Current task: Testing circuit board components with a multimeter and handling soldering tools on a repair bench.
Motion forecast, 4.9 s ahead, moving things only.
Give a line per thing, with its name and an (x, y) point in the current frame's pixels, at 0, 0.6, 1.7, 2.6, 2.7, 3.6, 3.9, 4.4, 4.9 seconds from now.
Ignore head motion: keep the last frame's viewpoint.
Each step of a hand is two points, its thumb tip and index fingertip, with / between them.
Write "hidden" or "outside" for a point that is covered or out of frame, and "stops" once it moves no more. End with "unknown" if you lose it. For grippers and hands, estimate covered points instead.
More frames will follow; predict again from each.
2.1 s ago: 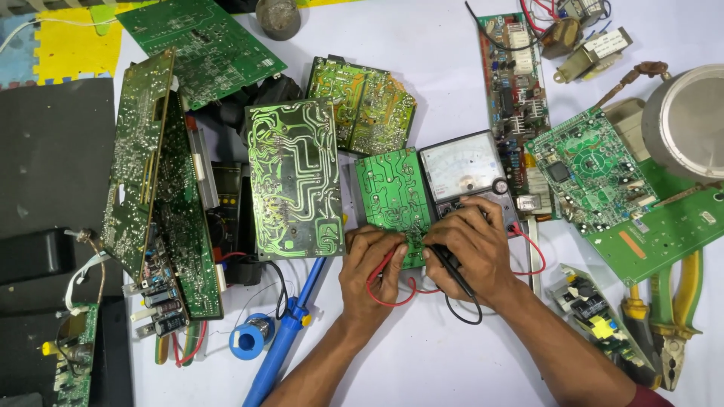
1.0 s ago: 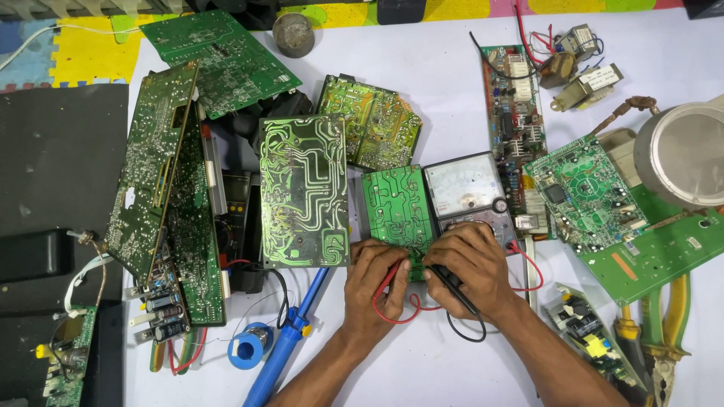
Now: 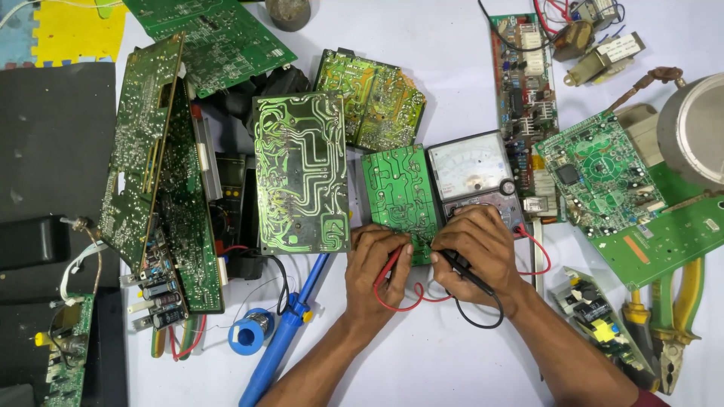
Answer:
red multimeter probe: (389, 263) (390, 263) (395, 264) (373, 257) stops
black multimeter probe: (467, 272) (467, 271) (466, 270) (451, 263) (449, 262) stops
left hand: (408, 244)/(409, 242) (412, 243)/(413, 241) (414, 242)/(415, 237) (392, 235)/(391, 229) (390, 234)/(389, 225) (392, 231)/(390, 226) (392, 232)/(392, 227) (396, 231)/(393, 222) (394, 231)/(391, 221)
right hand: (432, 249)/(434, 250) (432, 245)/(436, 248) (432, 243)/(436, 246) (426, 246)/(425, 239) (423, 241)/(420, 231) (419, 250)/(415, 239) (421, 243)/(415, 231) stops

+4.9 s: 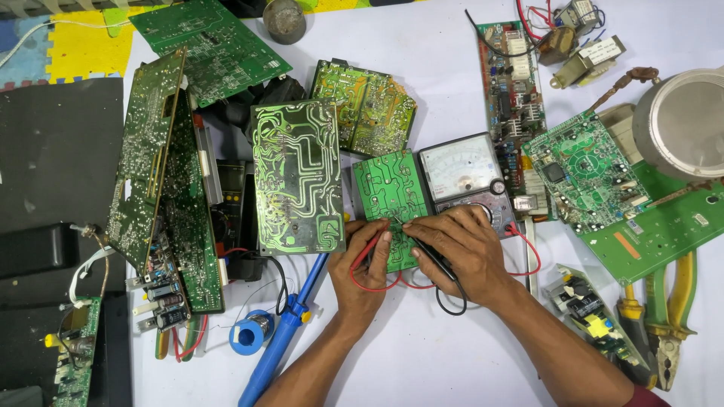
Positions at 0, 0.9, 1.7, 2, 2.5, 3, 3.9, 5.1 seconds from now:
black multimeter probe: (437, 260) (438, 258) (436, 260) (438, 261) (442, 263) (444, 263) (442, 261) (456, 257)
left hand: (388, 231)/(385, 221) (386, 230)/(385, 224) (382, 235)/(383, 232) (383, 235)/(384, 232) (384, 234)/(385, 231) (383, 234)/(384, 232) (389, 234)/(385, 226) (405, 243)/(402, 232)
right hand: (413, 246)/(404, 232) (411, 248)/(403, 236) (412, 246)/(407, 233) (412, 248)/(409, 237) (412, 249)/(411, 241) (414, 248)/(412, 239) (413, 245)/(414, 238) (424, 240)/(422, 235)

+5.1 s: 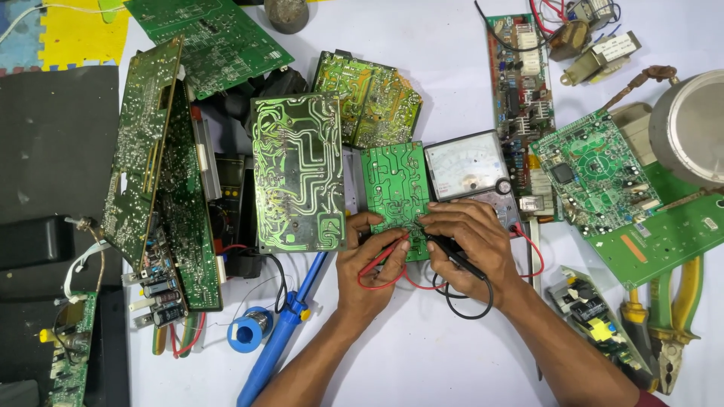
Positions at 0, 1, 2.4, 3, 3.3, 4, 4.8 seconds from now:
black multimeter probe: (459, 258) (461, 256) (469, 256) (470, 259) (468, 263) (451, 265) (444, 261)

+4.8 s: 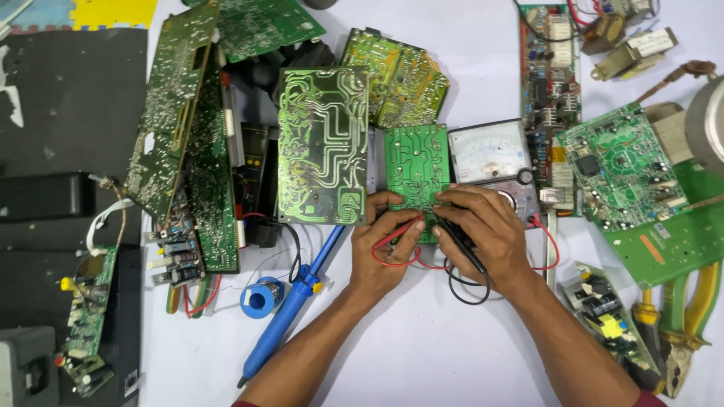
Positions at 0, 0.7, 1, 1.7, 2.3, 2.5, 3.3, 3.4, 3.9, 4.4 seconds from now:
red multimeter probe: (393, 235) (381, 234) (378, 233) (378, 232) (376, 230) (374, 229) (378, 232) stops
left hand: (421, 222)/(419, 214) (411, 217)/(409, 214) (403, 218)/(404, 220) (406, 216)/(404, 220) (401, 213)/(400, 216) (398, 211)/(401, 214) (406, 215)/(404, 217) (408, 215)/(406, 217) (408, 216)/(408, 216) (411, 215)/(410, 212)
right hand: (435, 225)/(434, 213) (430, 224)/(429, 212) (426, 236)/(424, 224) (428, 229)/(425, 214) (424, 231)/(421, 218) (424, 232)/(421, 219) (432, 228)/(428, 214) (431, 227)/(428, 215) stops

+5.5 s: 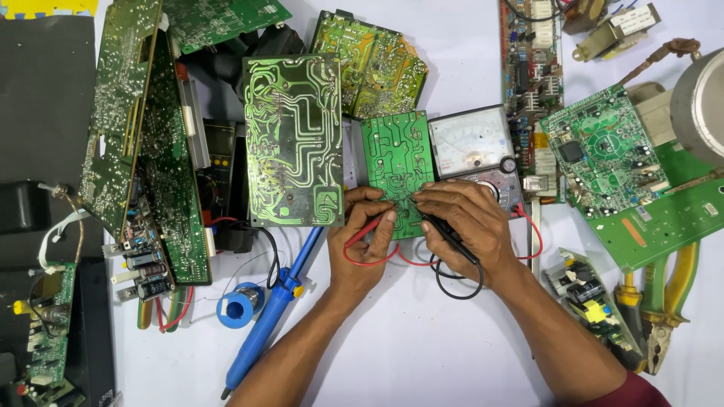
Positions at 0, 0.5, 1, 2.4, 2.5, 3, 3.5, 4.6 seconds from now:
black multimeter probe: (452, 239) (452, 239) (448, 241) (430, 252) (430, 251) (435, 246) stops
right hand: (420, 220)/(415, 209) (419, 220)/(415, 209) (420, 221)/(418, 210) (404, 231)/(403, 216) (403, 231)/(402, 216) (408, 225)/(405, 214) (412, 227)/(407, 212) (407, 233)/(404, 223)

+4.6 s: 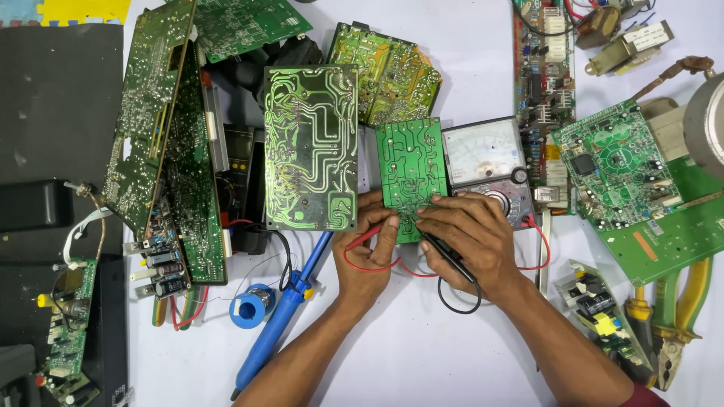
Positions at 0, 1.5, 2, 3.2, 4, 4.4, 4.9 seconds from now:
red multimeter probe: (363, 236) (384, 240) (396, 240) (391, 237) (399, 237) stops
black multimeter probe: (450, 257) (462, 251) stops
left hand: (392, 217)/(393, 217) (415, 225)/(412, 217) (417, 227)/(414, 216) (419, 221)/(418, 210) stops
right hand: (420, 239)/(417, 229) (432, 227)/(428, 218) (432, 232)/(430, 222) (436, 226)/(436, 221) stops

